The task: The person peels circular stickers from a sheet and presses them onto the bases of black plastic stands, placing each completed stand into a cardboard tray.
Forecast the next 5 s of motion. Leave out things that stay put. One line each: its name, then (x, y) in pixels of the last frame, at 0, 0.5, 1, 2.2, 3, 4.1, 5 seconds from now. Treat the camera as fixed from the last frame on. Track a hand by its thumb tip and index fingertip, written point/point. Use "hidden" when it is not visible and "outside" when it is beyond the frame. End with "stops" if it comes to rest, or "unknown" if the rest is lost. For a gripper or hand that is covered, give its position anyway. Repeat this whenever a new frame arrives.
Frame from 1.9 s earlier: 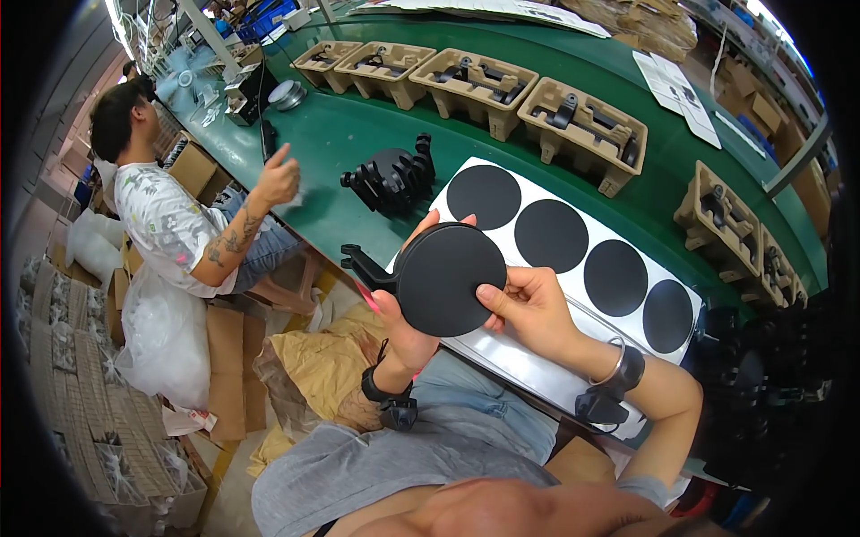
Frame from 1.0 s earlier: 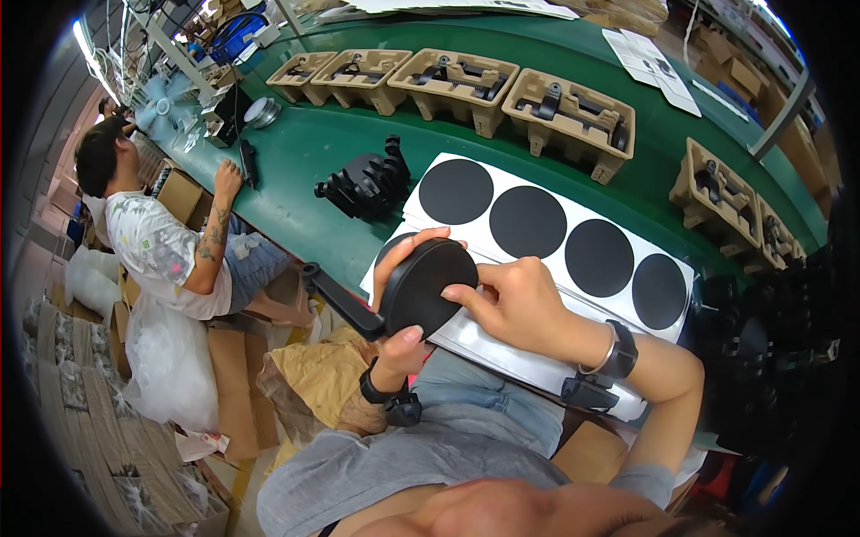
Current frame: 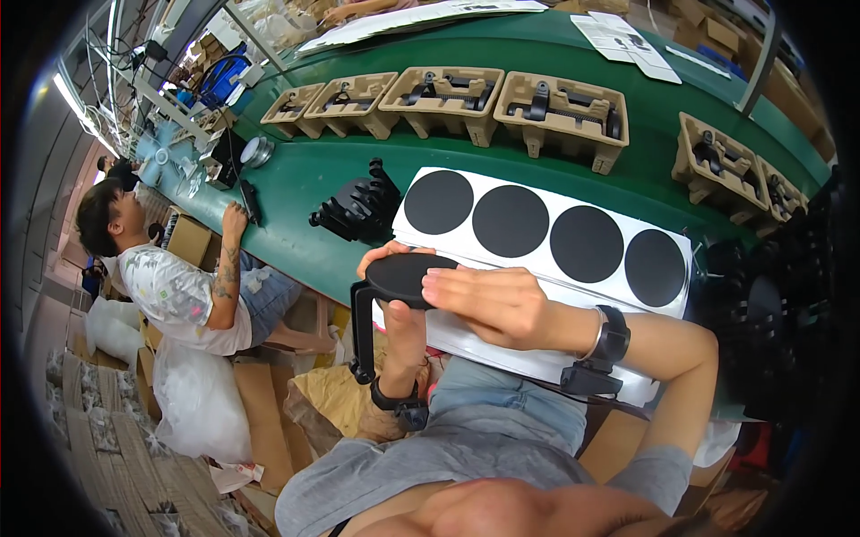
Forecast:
black plastic stand with round base: (400, 285) (420, 265) (435, 226) (446, 45) (434, 89) (392, 84) (392, 84)
black circular sticker: (408, 273) (431, 247) hidden hidden hidden hidden hidden
black circular sticker: (414, 285) (414, 285) (414, 285) (414, 285) (414, 285) (401, 265) (296, 243)
left hand: (392, 301)/(387, 249) (406, 278)/(393, 266) (421, 250)/(408, 245) (487, 232)/(485, 194) (458, 251)/(468, 213) (413, 278)/(394, 244) (272, 252)/(274, 240)
right hand: (455, 307)/(432, 292) (459, 260)/(445, 236) (472, 220)/(470, 193) (466, 40)/(474, 27) (430, 125)/(449, 98) (405, 211)/(397, 204) (428, 192)/(413, 186)

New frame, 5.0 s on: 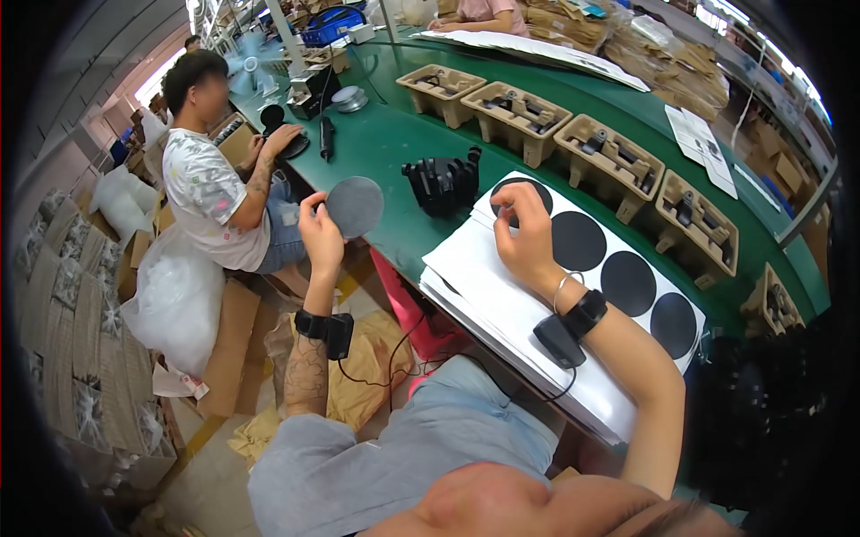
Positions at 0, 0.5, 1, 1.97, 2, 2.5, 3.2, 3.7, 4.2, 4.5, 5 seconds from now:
black circular sticker: (353, 207) (422, 241) (419, 228) (413, 202) (409, 203) (403, 215) (396, 204) (386, 201) (371, 191) (387, 184) hidden
black plastic stand with round base: hidden hidden hidden (356, 169) (350, 183) (410, 238) (409, 233) (397, 237) (382, 222) (392, 217) (493, 111)
left hand: (321, 205)/(329, 195) (393, 233)/(399, 221) (361, 210)/(352, 185) (350, 175)/(349, 145) (339, 179)/(342, 153) (345, 233)/(409, 192) (350, 225)/(410, 191) (385, 246)/(406, 184) (357, 216)/(374, 174) (384, 230)/(389, 194) (420, 221)/(475, 219)
right hand: (504, 217)/(497, 204) (452, 278)/(437, 268) (449, 257)/(440, 245) (449, 233)/(454, 229) (448, 232)/(455, 229) (458, 239)/(465, 242) (455, 236)/(463, 238) (439, 231)/(458, 244) (417, 280)/(407, 233) (438, 235)/(425, 210) (513, 112)/(526, 88)

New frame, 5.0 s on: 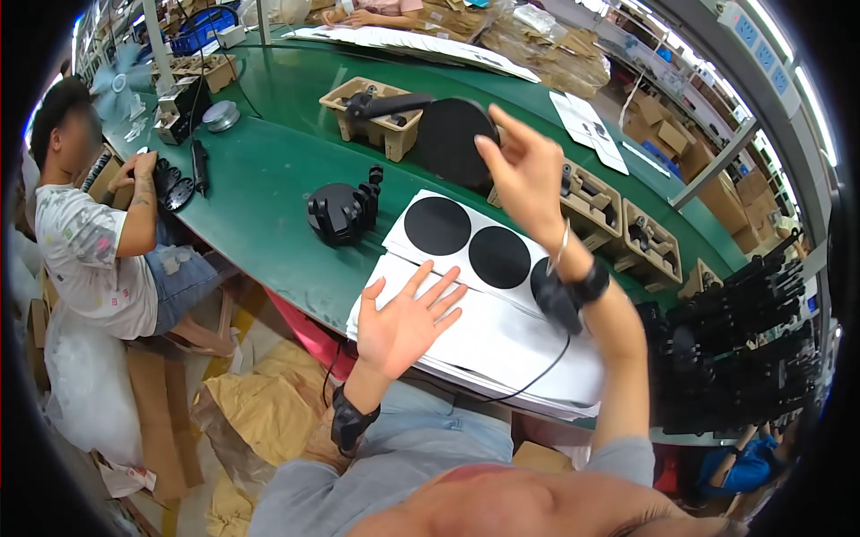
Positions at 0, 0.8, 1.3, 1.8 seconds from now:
black plastic stand with round base: (451, 140) (414, 120) (404, 123) (400, 129)
left hand: (382, 277)/(436, 260) (396, 297)/(445, 280) (366, 284)/(417, 271) (361, 283)/(408, 268)
right hand: (478, 143)/(489, 113) (410, 117)/(430, 111) (399, 115)/(417, 120) (399, 130)/(407, 131)

